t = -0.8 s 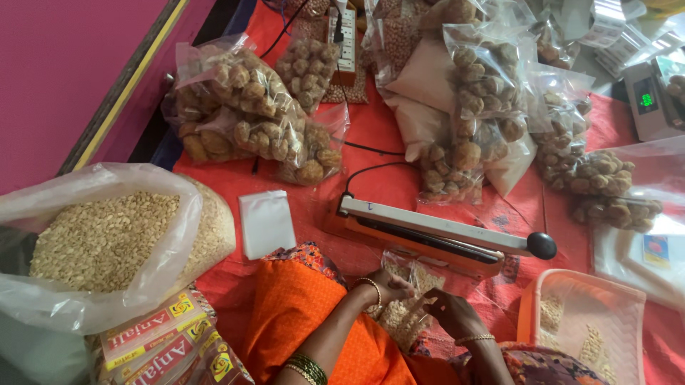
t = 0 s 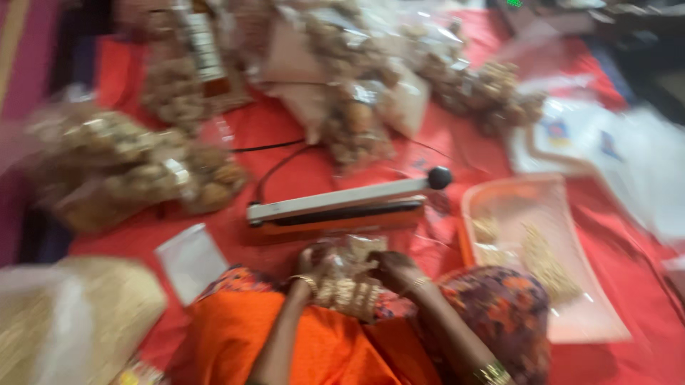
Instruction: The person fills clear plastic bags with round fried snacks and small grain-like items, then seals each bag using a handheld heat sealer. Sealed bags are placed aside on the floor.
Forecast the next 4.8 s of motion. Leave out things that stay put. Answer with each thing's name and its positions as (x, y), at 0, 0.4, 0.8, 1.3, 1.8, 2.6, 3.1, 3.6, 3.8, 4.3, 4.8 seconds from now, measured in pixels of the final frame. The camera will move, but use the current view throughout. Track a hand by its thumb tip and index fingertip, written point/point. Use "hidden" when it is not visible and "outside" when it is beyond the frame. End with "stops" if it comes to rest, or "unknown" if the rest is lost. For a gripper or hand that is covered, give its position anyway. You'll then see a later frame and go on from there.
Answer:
small clear packet of grains: (559, 287) (559, 287) (559, 287) (542, 282) (545, 294) (393, 233) (339, 253) (334, 260) (332, 262) (336, 255) (338, 256)
left hand: (337, 251)/(334, 243) (319, 259)/(315, 247) (317, 257)/(312, 247) (244, 135)/(246, 123) (249, 64)/(251, 64) (377, 274)/(357, 227) (351, 268)/(335, 232) (352, 273)/(345, 263) (352, 274)/(346, 260) (337, 263)/(321, 238) (340, 271)/(320, 254)
right hand: (367, 274)/(370, 262) (369, 253)/(370, 240) (544, 250)/(538, 233) (520, 256)/(531, 243) (540, 266)/(549, 264) (412, 228)/(417, 231) (357, 243)/(366, 220) (350, 263)/(347, 246) (353, 255)/(346, 253) (361, 248)/(357, 246) (356, 250)/(352, 250)

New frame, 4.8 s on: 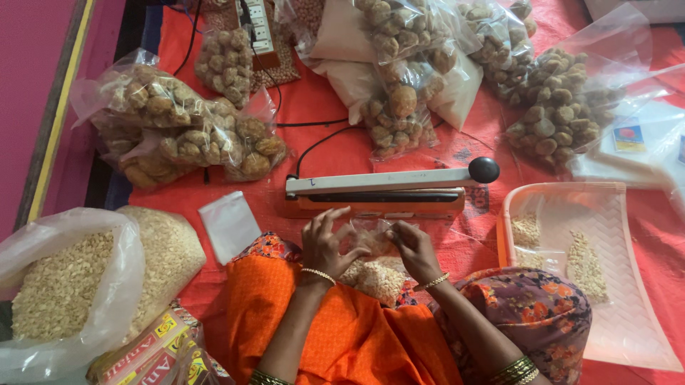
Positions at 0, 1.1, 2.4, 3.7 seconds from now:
small clear packet of grains: (370, 238) (371, 243) (370, 242) (405, 237)
left hand: (370, 255)/(352, 235) (364, 234)/(366, 233) (355, 257)/(360, 240) (384, 259)/(379, 238)
right hand: (388, 236)/(384, 236) (380, 233)/(380, 232) (383, 231)/(384, 231) (424, 225)/(418, 230)

